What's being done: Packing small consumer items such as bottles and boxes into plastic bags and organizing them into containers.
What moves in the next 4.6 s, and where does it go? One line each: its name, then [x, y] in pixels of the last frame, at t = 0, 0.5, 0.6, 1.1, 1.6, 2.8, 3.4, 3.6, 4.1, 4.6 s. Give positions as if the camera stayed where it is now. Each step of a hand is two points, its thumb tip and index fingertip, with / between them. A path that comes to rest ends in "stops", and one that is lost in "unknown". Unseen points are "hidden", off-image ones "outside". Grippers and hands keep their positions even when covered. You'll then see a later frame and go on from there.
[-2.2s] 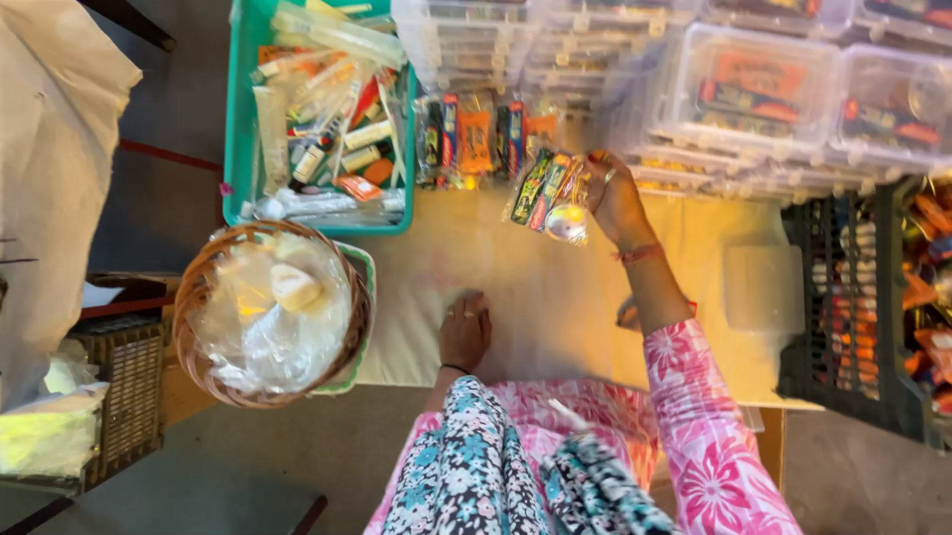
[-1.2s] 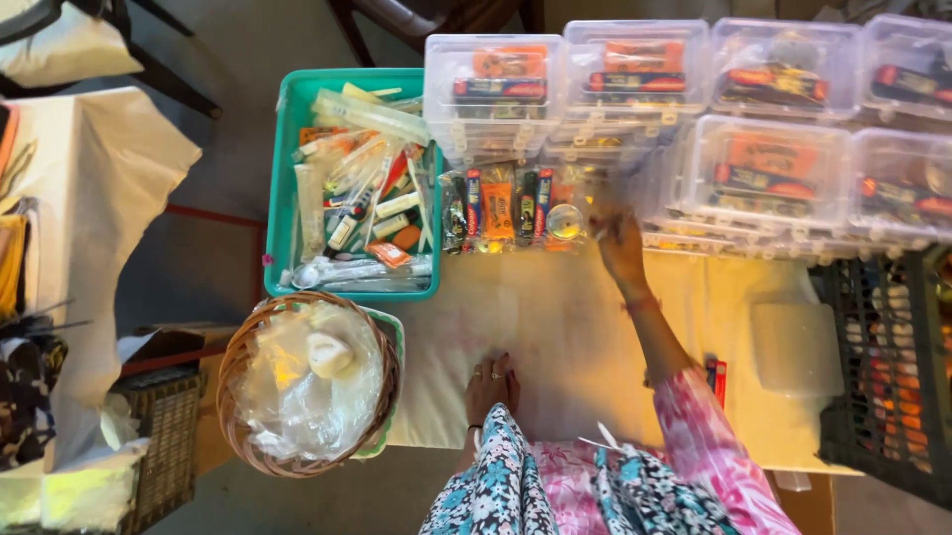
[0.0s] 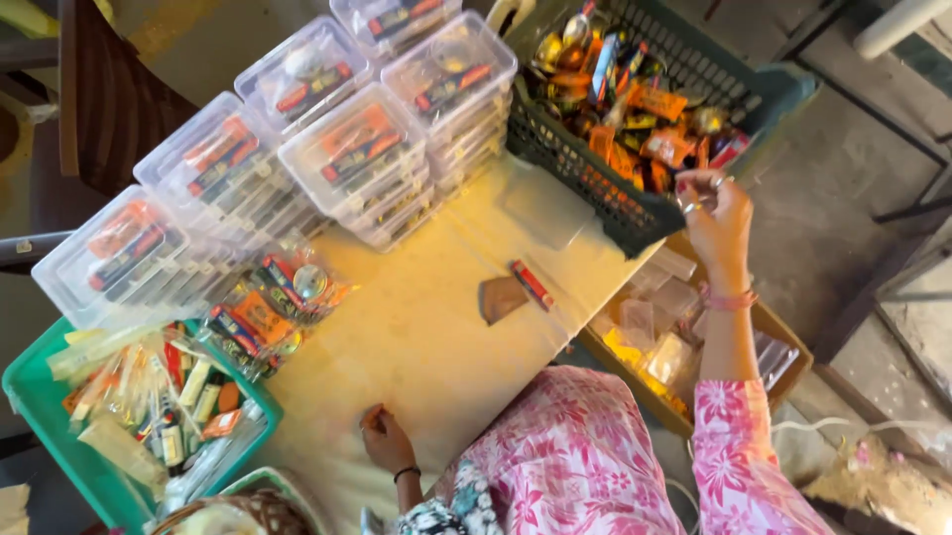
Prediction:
orange soap packet: hidden hidden hidden hidden hidden [708, 106] [544, 341] [525, 367] [474, 388] [446, 389]
small black bottle: hidden hidden hidden hidden hidden hidden hidden hidden [478, 385] [459, 381]
small metal cup: hidden hidden hidden hidden hidden [667, 78] [502, 333] [489, 360] [450, 386] [429, 385]
left hand: [381, 410]/[379, 407] [426, 418]/[423, 414] [430, 418]/[428, 414] [443, 414]/[439, 412] [437, 417]/[433, 418] [434, 401]/[421, 400] [478, 335]/[494, 307] [478, 358]/[483, 339] [442, 390]/[447, 384] [423, 390]/[429, 380]
right hand: [684, 183]/[685, 180] [668, 130]/[666, 114] [662, 126]/[663, 114] [667, 160]/[674, 144] [681, 149]/[691, 138] [696, 63]/[670, 70] [522, 312]/[507, 327] [502, 336]/[493, 350] [480, 375]/[461, 370] [455, 376]/[455, 361]

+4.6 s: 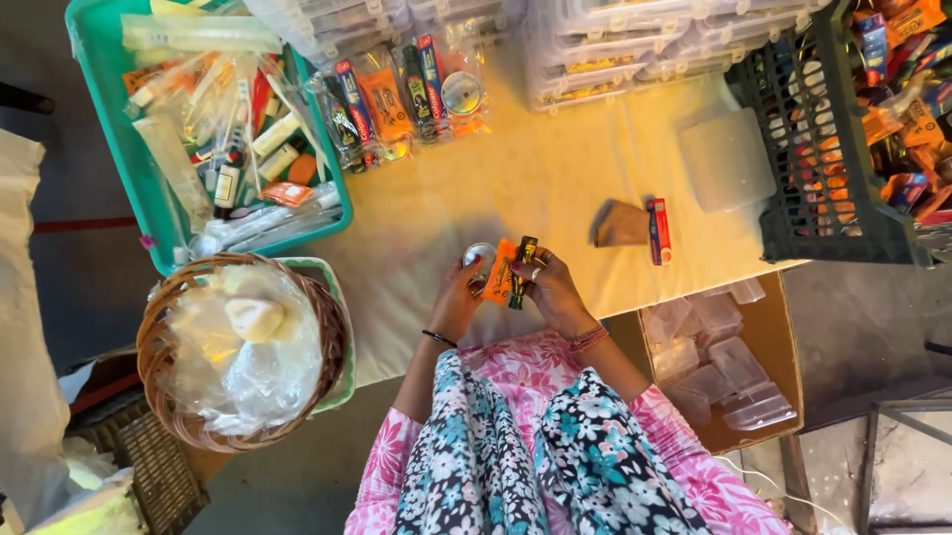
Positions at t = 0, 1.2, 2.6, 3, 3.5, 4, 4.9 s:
red and blue toothpaste box: [657, 230] [657, 230] [510, 225] [497, 222] [508, 227] [472, 205] [489, 226]
orange soap packet: [501, 272] [506, 295] [438, 265] [430, 264] [418, 262] stops
small black bottle: [522, 272] [488, 292] [420, 253] [385, 252] stops
small metal cup: [479, 259] [526, 257] outside stops
small brown cloth: [622, 224] [622, 224] [622, 224] [619, 219] [574, 227] [476, 233] [495, 260]
left hand: [474, 259]/[482, 253] [501, 277]/[510, 259] [435, 261]/[410, 244] [454, 243]/[426, 227] [514, 231]/[490, 209] [455, 220]/[466, 195] [453, 247]/[480, 216]
right hand: [519, 264]/[522, 249] [530, 270]/[520, 244] [523, 255]/[527, 231] [602, 243]/[614, 204] [592, 248]/[591, 229] [494, 282]/[488, 250] [503, 273]/[486, 256]

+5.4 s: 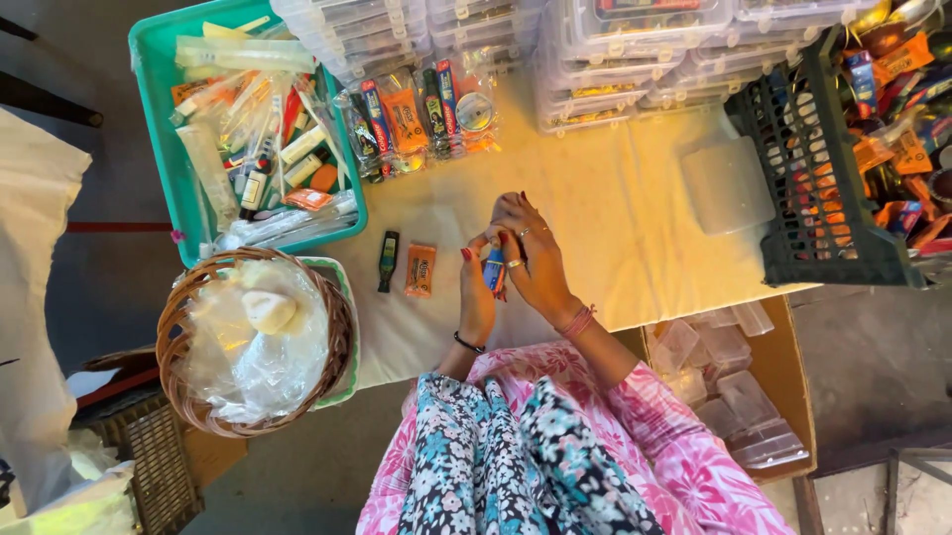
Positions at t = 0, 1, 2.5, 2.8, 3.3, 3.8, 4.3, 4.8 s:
red and blue toothpaste box: [494, 267] [494, 228] [486, 193] [502, 203] [452, 201] [494, 207] [497, 218] [493, 230]
small brown cloth: [503, 223] [504, 220] [504, 227] [513, 198] [497, 229] [511, 252] [509, 250] [515, 254]
left hand: [462, 251]/[495, 236] [484, 235]/[492, 217] [503, 227]/[507, 183] [514, 235]/[520, 189] [481, 212]/[470, 182] [481, 222]/[471, 180] [495, 239]/[479, 189] [493, 231]/[481, 198]
right hand: [503, 241]/[494, 231] [518, 236]/[518, 197] [522, 260]/[512, 229] [534, 238]/[536, 197] [510, 261]/[508, 224] [515, 273]/[517, 243] [520, 265]/[513, 238] [525, 256]/[521, 232]

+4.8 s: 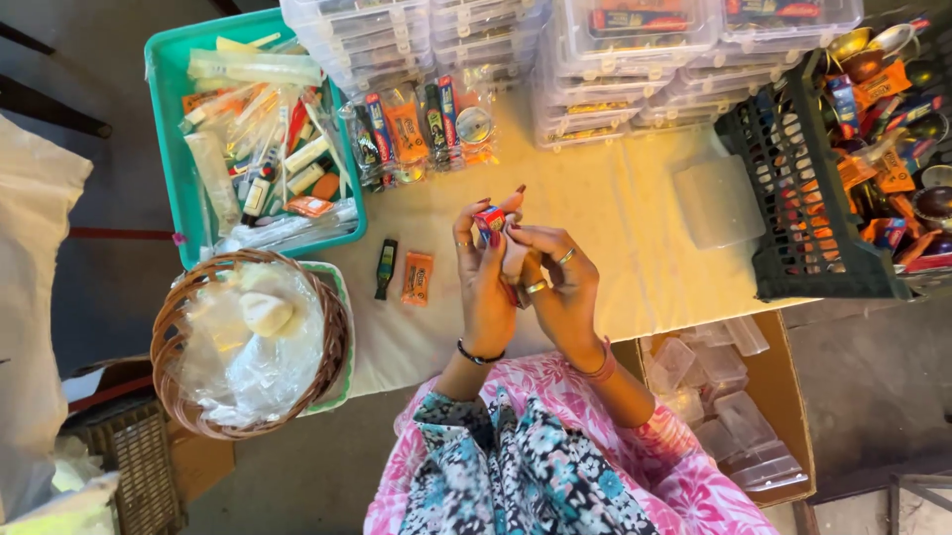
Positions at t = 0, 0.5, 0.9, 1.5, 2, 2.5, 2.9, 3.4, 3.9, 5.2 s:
red and blue toothpaste box: [494, 232] [485, 210] [498, 227] [473, 227] [477, 234] [493, 231] [516, 250] [516, 256] [517, 245] [482, 238]
small brown cloth: [515, 256] [503, 229] [519, 243] [497, 244] [505, 258] [508, 250] [522, 246] [524, 249] [531, 252] [510, 284]
left hand: [493, 233]/[483, 201] [475, 222]/[489, 187] [477, 224]/[507, 192] [455, 218]/[478, 177] [452, 227]/[472, 185] [481, 232]/[502, 199] [484, 226]/[515, 191] [492, 237]/[518, 202] [497, 236]/[524, 201] [445, 212]/[485, 184]
right hand: [524, 258]/[520, 234] [523, 256]/[521, 224] [533, 249]/[534, 225] [520, 264]/[517, 237] [517, 269]/[516, 248] [528, 253]/[532, 239] [531, 241]/[542, 225] [533, 240]/[536, 231] [540, 231]/[545, 228] [516, 280]/[518, 265]

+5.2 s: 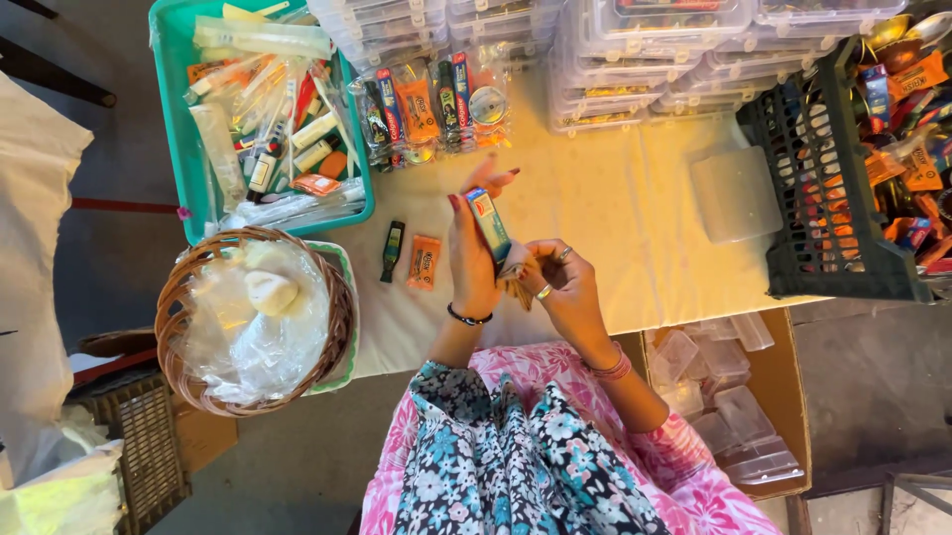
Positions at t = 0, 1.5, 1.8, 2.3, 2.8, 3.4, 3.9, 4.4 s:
red and blue toothpaste box: [489, 226] [527, 254] [489, 237] [500, 241] [488, 233] [496, 233] [487, 210] [472, 211]
small brown cloth: [516, 273] [533, 254] [511, 294] [520, 287] [518, 289] [524, 279] [507, 255] [489, 252]
left hand: [452, 199]/[493, 171] [495, 224]/[534, 208] [459, 211]/[500, 197] [476, 219]/[510, 213] [461, 211]/[498, 196] [486, 213]/[507, 205] [465, 195]/[478, 153] [455, 202]/[469, 159]
right hand: [522, 270]/[525, 255] [540, 235]/[540, 238] [515, 276]/[516, 268] [522, 272]/[520, 264] [520, 272]/[517, 266] [530, 261]/[522, 258] [517, 279]/[515, 240] [496, 314]/[480, 276]

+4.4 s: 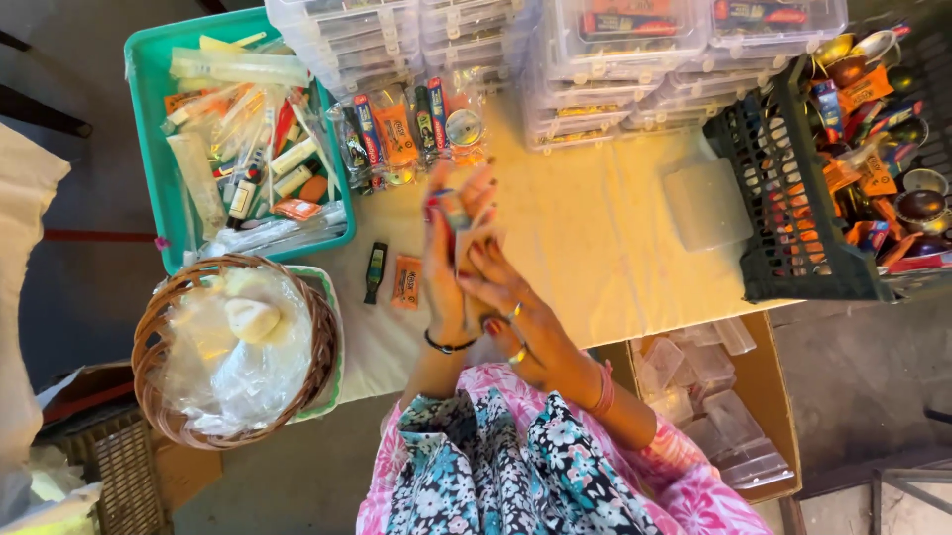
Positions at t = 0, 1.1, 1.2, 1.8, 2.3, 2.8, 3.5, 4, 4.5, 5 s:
red and blue toothpaste box: [455, 220] [489, 242] [486, 241] [521, 248] [516, 259] [503, 220] [609, 229] [613, 229] [613, 229] hidden
orange soap packet: [406, 282] [406, 282] [406, 282] [406, 282] [406, 282] [406, 282] [403, 262] [459, 249] [513, 163] [508, 210]
small brown cloth: [474, 260] [535, 213] [539, 215] [532, 228] [531, 237] [517, 273] [614, 269] [565, 265] [508, 246] [568, 174]
left hand: [438, 212]/[450, 170] [480, 232]/[509, 215] [484, 232]/[512, 214] [523, 249]/[526, 238] [541, 271]/[474, 201] [502, 247]/[486, 208] [427, 289]/[419, 254] [462, 255]/[456, 216] [464, 185]/[508, 138] [438, 192]/[486, 142]
right hand: [484, 320]/[467, 284] [534, 244]/[539, 224] [533, 249]/[539, 236] [536, 241]/[532, 215] [521, 242]/[522, 207] [512, 296]/[513, 244] [610, 279]/[626, 248] [565, 257]/[577, 225] [504, 266]/[504, 194] [629, 192]/[614, 99]

